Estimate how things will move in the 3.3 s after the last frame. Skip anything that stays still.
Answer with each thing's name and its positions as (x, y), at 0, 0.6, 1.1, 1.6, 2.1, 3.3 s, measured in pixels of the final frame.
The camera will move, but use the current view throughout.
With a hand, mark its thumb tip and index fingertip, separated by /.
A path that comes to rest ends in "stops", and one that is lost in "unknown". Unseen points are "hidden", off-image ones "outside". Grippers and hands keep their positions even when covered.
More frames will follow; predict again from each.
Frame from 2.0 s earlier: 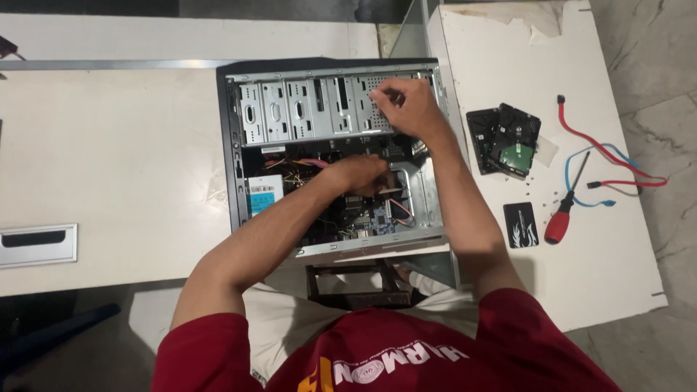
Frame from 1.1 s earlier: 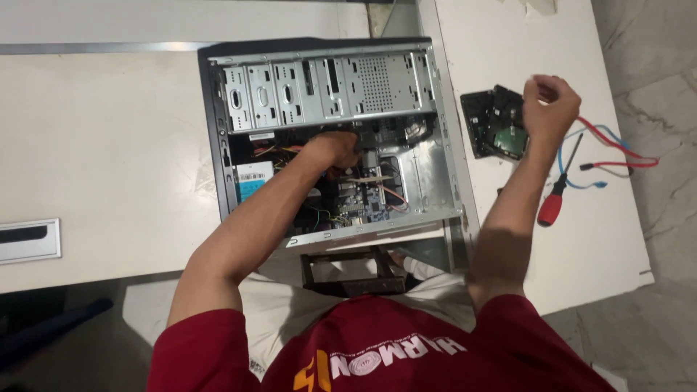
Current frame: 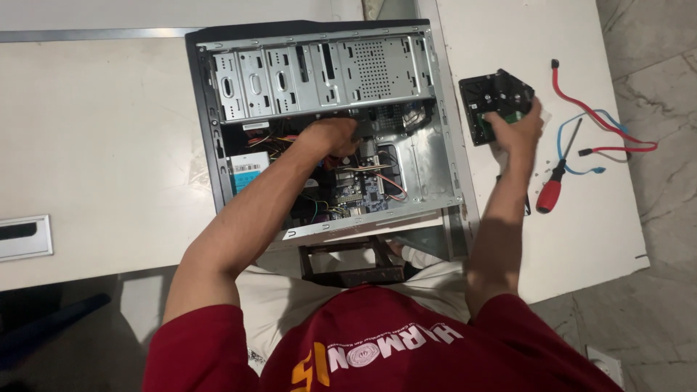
black SSD with white logo: (526, 204) (526, 204) (526, 204) (512, 189) (523, 181) (383, 74)
left hand: (361, 149)/(350, 143) (367, 140)/(362, 139) (367, 140)/(357, 135) (366, 141)/(358, 136) (364, 141)/(360, 138) (384, 94)/(410, 130)
right hand: (480, 118)/(534, 101) (479, 110)/(517, 89) (543, 139)/(564, 130) (498, 198)/(524, 200) (516, 192)/(535, 186) (393, 51)/(402, 74)

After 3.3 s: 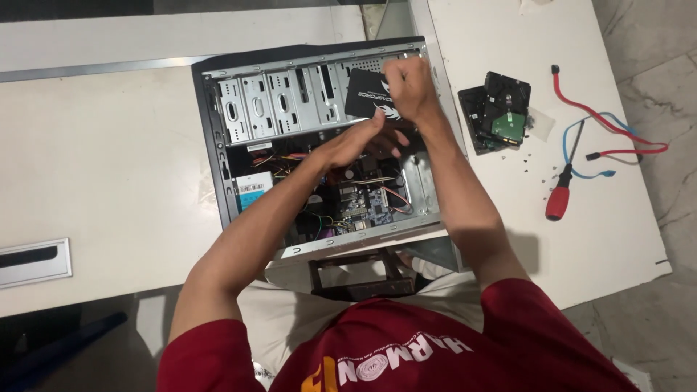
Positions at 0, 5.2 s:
black SSD with white logo: (372, 96) (332, 45)
left hand: (377, 113)/(407, 145) (320, 62)/(324, 43)

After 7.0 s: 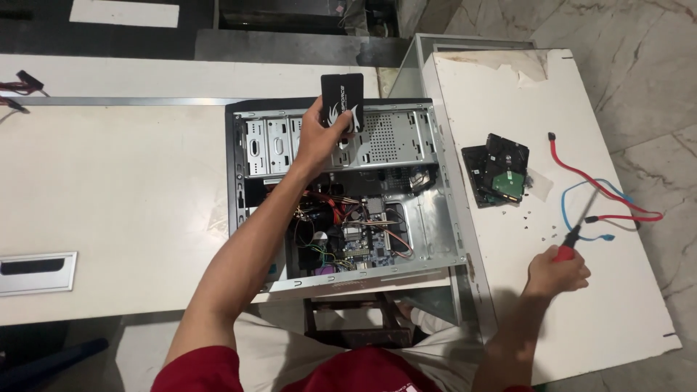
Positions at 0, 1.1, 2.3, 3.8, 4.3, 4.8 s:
black SSD with white logo: (342, 101) (346, 109) (325, 113) (283, 115) (292, 109) (292, 109)
screwdriver with red and black handle: (571, 240) (399, 99) (374, 123) (390, 110) (526, 200) (524, 275)
left hand: (350, 111)/(330, 93) (339, 118)/(354, 101) (310, 94)/(317, 82) (292, 104)/(295, 96) (305, 113)/(309, 105) (306, 113)/(308, 106)
right hand: (556, 250)/(572, 254) (366, 112)/(379, 112) (347, 137)/(363, 141) (373, 111)/(375, 120) (522, 207)/(523, 199) (523, 283)/(525, 270)

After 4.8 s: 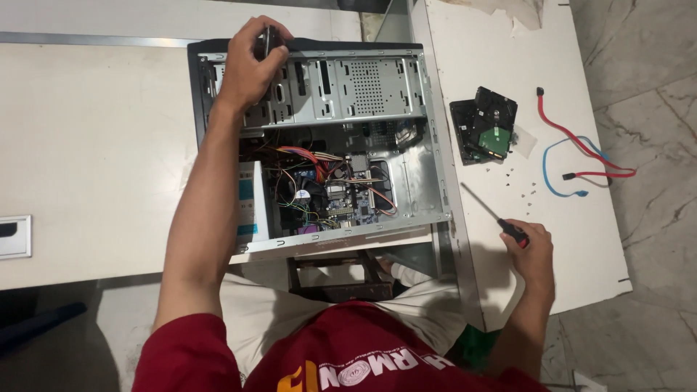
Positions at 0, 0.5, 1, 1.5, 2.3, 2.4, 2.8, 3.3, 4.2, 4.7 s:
black SSD with white logo: (267, 44) (266, 43) (264, 42) (265, 42) (262, 42) (261, 43) (280, 90) (286, 102) (271, 104) (271, 103)
screwdriver with red and black handle: (507, 228) (514, 215) stops
small metal screw: hidden hidden hidden hidden (543, 178) (553, 170) (472, 135) (329, 72) (308, 58) (309, 57)
left hand: (284, 49)/(287, 41) (284, 49)/(286, 39) (282, 48)/(286, 39) (282, 48)/(286, 39) (280, 45)/(280, 43) (280, 42)/(278, 45) (297, 49)/(297, 60) (314, 52)/(318, 84) (304, 52)/(310, 62) (302, 50)/(309, 60)
right hand: (504, 236)/(507, 223) (522, 199)/(540, 187) (522, 187)/(528, 182) (541, 195)/(529, 186) (548, 189)/(542, 178) (557, 179)/(551, 167) (383, 73)/(387, 62) (333, 78)/(337, 64) (454, 120)/(453, 103) (510, 220)/(511, 208)

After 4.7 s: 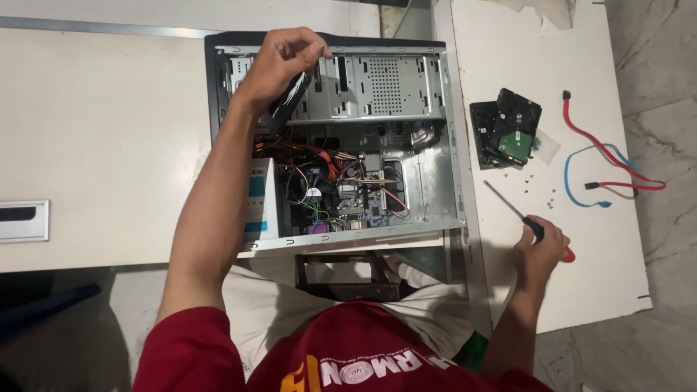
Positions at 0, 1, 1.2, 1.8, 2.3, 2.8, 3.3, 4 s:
black SSD with white logo: (288, 101) (276, 94) (273, 92) (282, 96) (284, 98) (284, 97) (285, 97) (289, 101)
screwdriver with red and black handle: (533, 225) (374, 82) (377, 85) (379, 92) (379, 93) (380, 94) (381, 93) (384, 102)
small metal screw: (329, 54) hidden hidden (300, 36) (301, 37) (300, 37) (303, 38) (311, 53)
left hand: (322, 47)/(329, 58) (298, 39)/(308, 45) (292, 37)/(297, 53) (295, 31)/(300, 57) (296, 31)/(302, 54) (297, 30)/(301, 52) (298, 33)/(295, 54) (306, 44)/(297, 62)
right hand: (528, 230)/(530, 218) (372, 94)/(367, 71) (376, 98)/(371, 76) (379, 104)/(374, 86) (378, 105)/(373, 88) (379, 106)/(375, 89) (380, 106)/(376, 89) (382, 112)/(381, 97)

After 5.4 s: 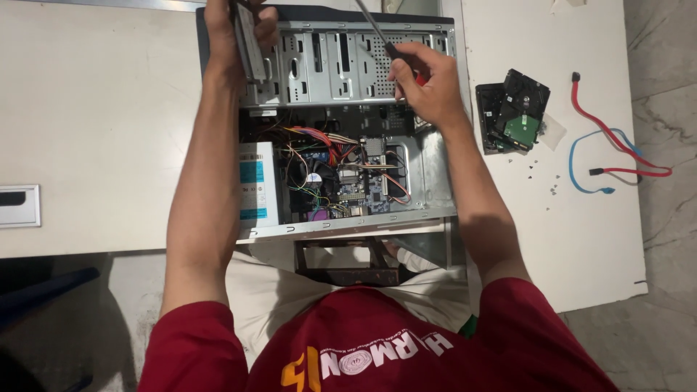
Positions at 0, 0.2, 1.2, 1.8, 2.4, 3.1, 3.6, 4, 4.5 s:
black SSD with white logo: (247, 41) (255, 42) (277, 23) (274, 22) (260, 30) (293, 84) (325, 145) (326, 119) (323, 129)
left hand: outside/(249, 13) outside/(247, 12) outside/(271, 1) outside outside/(271, 18) (271, 41)/(298, 53) (321, 145)/(318, 132) (317, 125)/(314, 114) (309, 119)/(310, 110)

